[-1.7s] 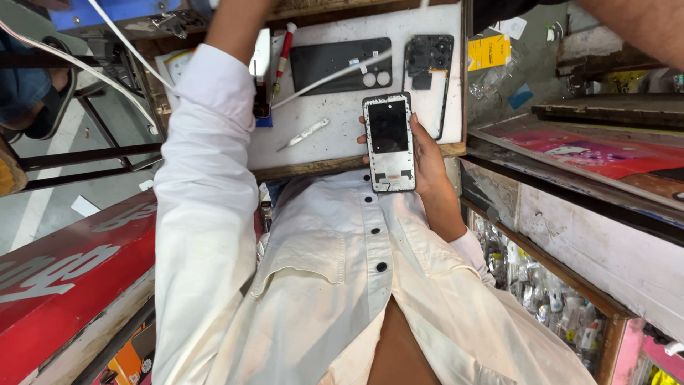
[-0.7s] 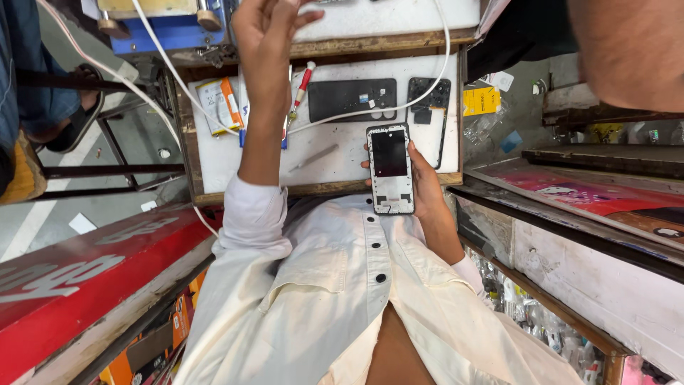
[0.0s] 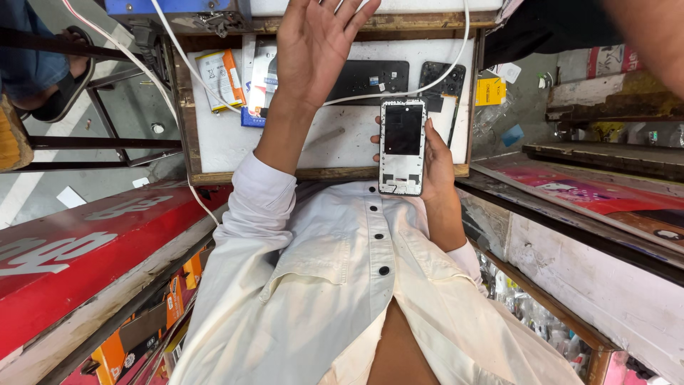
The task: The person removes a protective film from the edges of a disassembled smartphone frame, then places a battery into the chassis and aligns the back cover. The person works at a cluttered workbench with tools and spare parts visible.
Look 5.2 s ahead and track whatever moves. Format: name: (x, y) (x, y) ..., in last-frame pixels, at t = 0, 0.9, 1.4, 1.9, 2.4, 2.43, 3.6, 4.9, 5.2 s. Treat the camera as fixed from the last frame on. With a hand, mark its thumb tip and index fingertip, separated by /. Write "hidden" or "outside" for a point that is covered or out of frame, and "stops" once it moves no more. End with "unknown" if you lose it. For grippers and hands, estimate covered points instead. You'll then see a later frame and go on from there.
smartphone chassis frame: (402, 148) (383, 155) (385, 143) (379, 149) (375, 141) (375, 141) (375, 156) (372, 163) (372, 163)
left hand: outside (357, 98)/(353, 77) (400, 141)/(395, 130) (408, 151)/(402, 142) (413, 156)/(407, 142) (414, 158)/(409, 145) (423, 176)/(418, 169) (402, 161)/(396, 155) (402, 160)/(396, 154)
right hand: (431, 119)/(391, 112) (418, 138)/(388, 105) (427, 155)/(411, 119) (432, 161)/(413, 124) (427, 165)/(419, 124) (426, 164)/(419, 124) (418, 139)/(393, 118) (409, 170)/(403, 136) (414, 164)/(402, 139)

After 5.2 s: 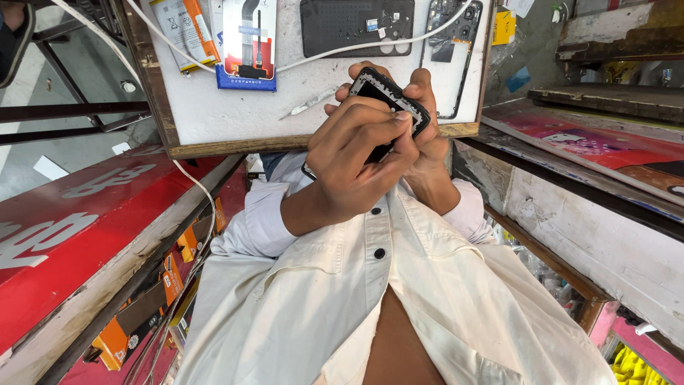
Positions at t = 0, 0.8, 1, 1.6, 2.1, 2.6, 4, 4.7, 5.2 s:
smartphone chassis frame: (372, 126) (366, 129) (368, 131) (370, 162) (369, 166) (363, 168) (370, 170) (365, 170) (358, 174)
small grey metal blade: hidden hidden hidden hidden hidden (359, 85) hidden hidden (340, 93)
left hand: (407, 124)/(402, 119) (411, 139)/(412, 137) (407, 134)/(402, 132) (392, 113)/(405, 85) (379, 104)/(395, 87) (367, 102)/(383, 83) (346, 156)/(338, 152) (345, 131)/(315, 91) (370, 109)/(381, 88)
right hand: (420, 127)/(406, 96) (421, 125)/(407, 96) (421, 135)/(407, 98) (426, 128)/(387, 73) (420, 119)/(381, 71) (415, 120)/(370, 93) (431, 128)/(386, 98) (423, 127)/(372, 94) (412, 127)/(361, 92)

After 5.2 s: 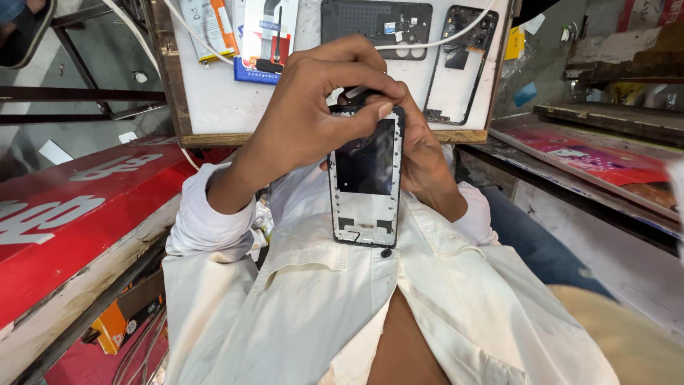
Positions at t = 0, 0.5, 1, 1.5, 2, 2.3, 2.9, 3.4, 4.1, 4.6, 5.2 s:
small grey metal blade: (356, 92) (350, 90) (344, 88) (338, 86) (334, 85) (325, 90) (307, 96) (287, 105) (215, 118) (174, 150) (153, 167)
left hand: (383, 109)/(396, 90) (382, 131)/(384, 93) (353, 104)/(356, 85) (365, 106)/(358, 89) (363, 111)/(351, 94) (353, 113)/(342, 100) (335, 119)/(327, 110) (316, 126)/(306, 117) (249, 115)/(253, 109) (289, 112)/(282, 124) (173, 142)/(160, 145)
right hand: (423, 130)/(374, 94) (429, 130)/(375, 104) (409, 129)/(360, 95) (416, 124)/(371, 96) (427, 130)/(377, 99) (429, 133)/(378, 101) (430, 134)/(380, 103) (431, 138)/(380, 102) (438, 138)/(389, 101) (441, 134)/(392, 97) (436, 138)/(390, 98)

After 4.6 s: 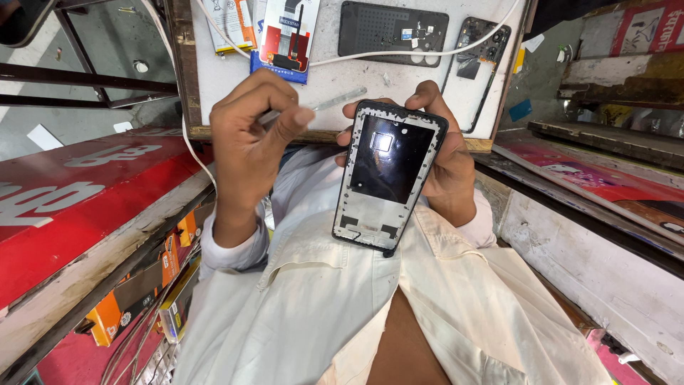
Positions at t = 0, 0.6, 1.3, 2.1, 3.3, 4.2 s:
smartphone chassis frame: (387, 176) (385, 175) (387, 176) (400, 137) (389, 177) (389, 186)
small grey metal blade: (184, 140) (153, 158) hidden hidden hidden hidden
left hand: (305, 109)/(295, 121) (176, 133)/(163, 136) (321, 144)/(313, 137) (430, 144)/(426, 129) (435, 166)/(448, 144) (422, 152)/(438, 127)
right hand: (456, 139)/(408, 100) (451, 142)/(406, 102) (460, 147)/(416, 111) (458, 157)/(435, 107) (449, 148)/(419, 112) (433, 124)/(407, 96)

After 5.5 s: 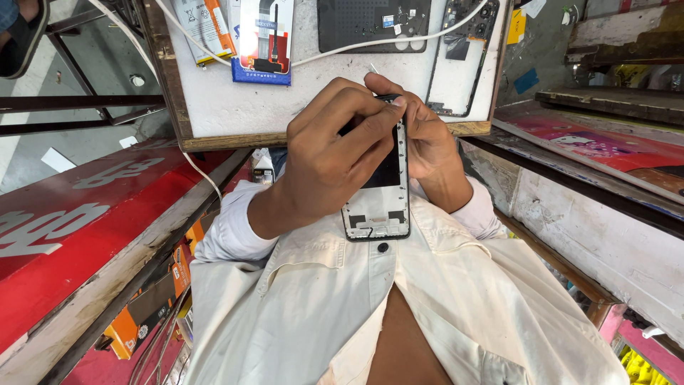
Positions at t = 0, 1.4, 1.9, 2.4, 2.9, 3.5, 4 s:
smartphone chassis frame: (374, 169) (368, 169) (368, 170) (364, 170) (367, 169) (362, 169) (360, 165)
left hand: (395, 126)/(400, 103) (393, 153)/(401, 132) (392, 171)/(395, 158) (389, 162)/(392, 147) (386, 162)/(394, 139) (386, 187)/(391, 172) (313, 95)/(317, 80)
right hand: (405, 113)/(374, 84) (395, 125)/(369, 82) (391, 135)/(364, 85) (388, 135)/(357, 86) (393, 128)/(363, 89) (402, 124)/(360, 90) (409, 168)/(350, 92)

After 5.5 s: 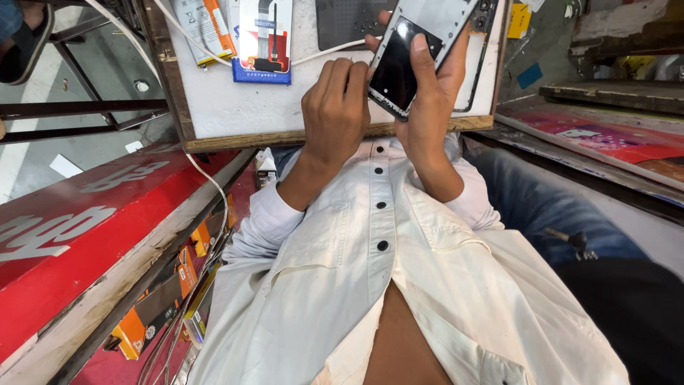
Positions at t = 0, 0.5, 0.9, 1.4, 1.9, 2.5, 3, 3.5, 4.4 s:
smartphone chassis frame: (422, 45) (416, 40) (422, 55) (424, 55) (426, 62) (425, 63) (412, 66) stops
left hand: (368, 71)/(362, 71) (321, 119)/(330, 137) (356, 114)/(355, 89) (374, 51)/(347, 56) (370, 59)/(366, 23) (380, 49)/(378, 12) (372, 43)/(369, 12) (374, 66)/(370, 33) (378, 25)/outside
right hand: (419, 40)/(433, 1) (422, 30)/outside (406, 57)/outside (392, 72)/(444, 5) (392, 86)/(440, 29) (390, 88)/(442, 32) (387, 94)/(433, 34) (393, 96)/(432, 40) (387, 94)/(427, 40)

